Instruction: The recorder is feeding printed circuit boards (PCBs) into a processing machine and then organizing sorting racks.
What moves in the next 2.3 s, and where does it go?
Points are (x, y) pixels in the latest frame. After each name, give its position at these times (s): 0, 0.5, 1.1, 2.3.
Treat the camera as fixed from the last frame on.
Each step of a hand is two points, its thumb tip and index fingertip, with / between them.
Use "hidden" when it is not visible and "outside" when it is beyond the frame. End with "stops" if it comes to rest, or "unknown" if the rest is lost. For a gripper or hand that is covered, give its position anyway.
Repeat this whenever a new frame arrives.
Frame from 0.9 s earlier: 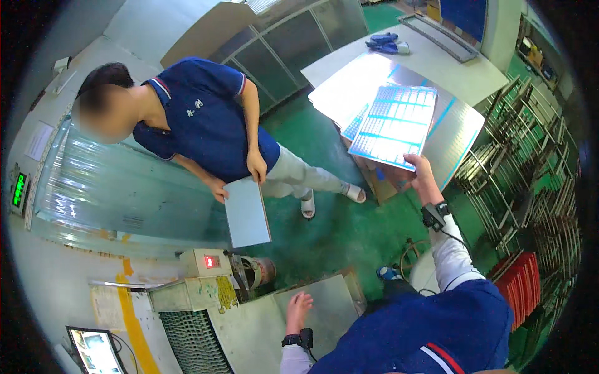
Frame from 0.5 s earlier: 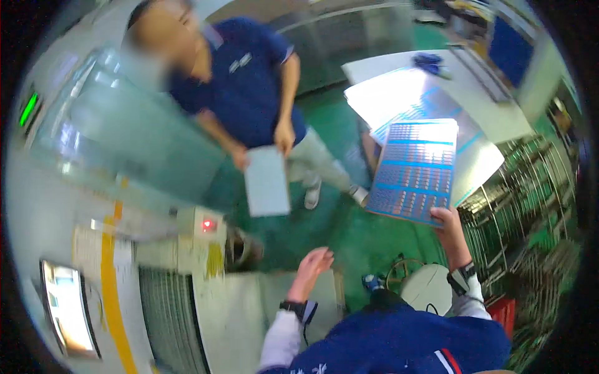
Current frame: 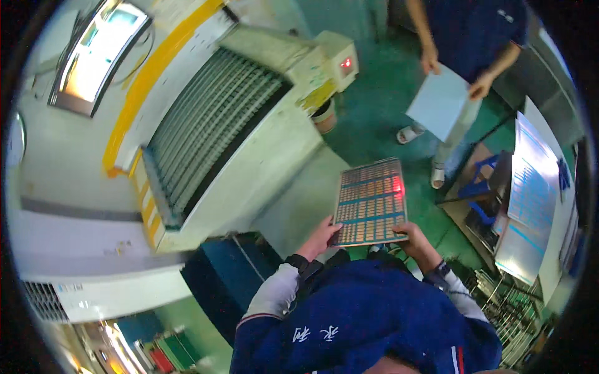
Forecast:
stack of blue and copper circuit boards: (370, 203) (298, 219) (271, 191) (271, 189)
left hand: (340, 223)/(343, 218) (280, 242)/(284, 239) (244, 208)/(261, 208) (251, 204)/(252, 208)
right hand: (395, 227)/(389, 224) (318, 220)/(316, 221) (291, 162)/(294, 171) (293, 174)/(293, 163)

